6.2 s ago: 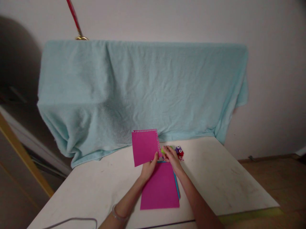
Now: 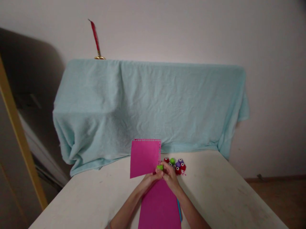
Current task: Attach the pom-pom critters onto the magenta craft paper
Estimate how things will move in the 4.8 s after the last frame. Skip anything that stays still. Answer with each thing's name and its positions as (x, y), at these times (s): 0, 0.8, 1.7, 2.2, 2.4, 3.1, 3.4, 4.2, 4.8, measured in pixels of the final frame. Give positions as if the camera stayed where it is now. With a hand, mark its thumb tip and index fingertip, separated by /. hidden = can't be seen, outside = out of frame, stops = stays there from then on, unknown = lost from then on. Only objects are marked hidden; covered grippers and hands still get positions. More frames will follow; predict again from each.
green one-eyed critter punch: (160, 167) (160, 167) (165, 163) (169, 161) (169, 162) (167, 163) (166, 165) (165, 165) (168, 164)
left hand: (162, 173)/(165, 175) (156, 161)/(162, 171) (153, 161)/(157, 175) (158, 165)/(159, 178) stops
right hand: (158, 171)/(159, 170) (157, 168)/(157, 166) (168, 159)/(164, 165) (174, 156)/(166, 164) (173, 156)/(166, 165) (170, 157)/(164, 168) (168, 158)/(164, 169) (167, 160)/(163, 168) (170, 157)/(166, 166)

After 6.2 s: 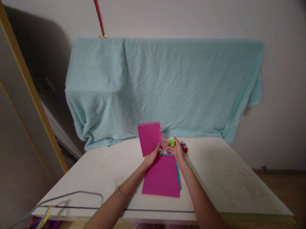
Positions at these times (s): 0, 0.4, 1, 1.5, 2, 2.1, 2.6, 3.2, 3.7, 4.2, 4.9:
magenta paper sheet with punched border: (151, 138) (152, 135) (155, 131) (152, 129) (156, 130) (156, 130) (157, 130) (158, 130) (157, 130) (155, 131) (158, 132)
green one-eyed critter punch: (172, 142) (176, 141) (175, 138) (168, 141) (163, 144) (162, 144) (162, 144) (165, 142) (166, 141) (168, 140) (169, 141)
right hand: (174, 136)/(169, 143) (178, 136)/(172, 140) (178, 136)/(176, 135) (171, 138)/(169, 140) (166, 141)/(164, 142) (165, 142)/(163, 142) (161, 146)/(162, 142) (164, 144)/(165, 142) (166, 143)/(167, 141) (167, 141)/(169, 138) (168, 141)/(169, 140)

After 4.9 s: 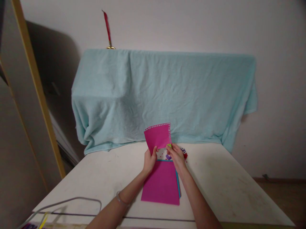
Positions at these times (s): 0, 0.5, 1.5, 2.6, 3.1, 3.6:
magenta paper sheet with punched border: (158, 137) (159, 137) (160, 136) (152, 142) (149, 145) (149, 144)
green one-eyed critter punch: (169, 146) (170, 146) (171, 148) (163, 151) stops
right hand: (168, 146)/(169, 145) (168, 146)/(168, 147) (170, 146)/(171, 147) (161, 152)/(162, 150) stops

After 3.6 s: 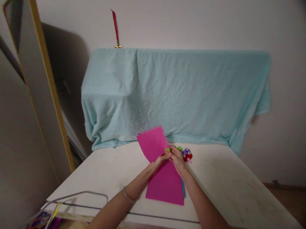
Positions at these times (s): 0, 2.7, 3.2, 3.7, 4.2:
green one-eyed critter punch: (168, 150) (178, 152) (168, 160) (167, 164) (167, 164)
left hand: (170, 153)/(171, 154) (160, 146)/(168, 155) stops
right hand: (166, 152)/(167, 150) (177, 144)/(176, 151) (165, 156)/(164, 155) (164, 155)/(166, 154) (178, 151)/(176, 149)

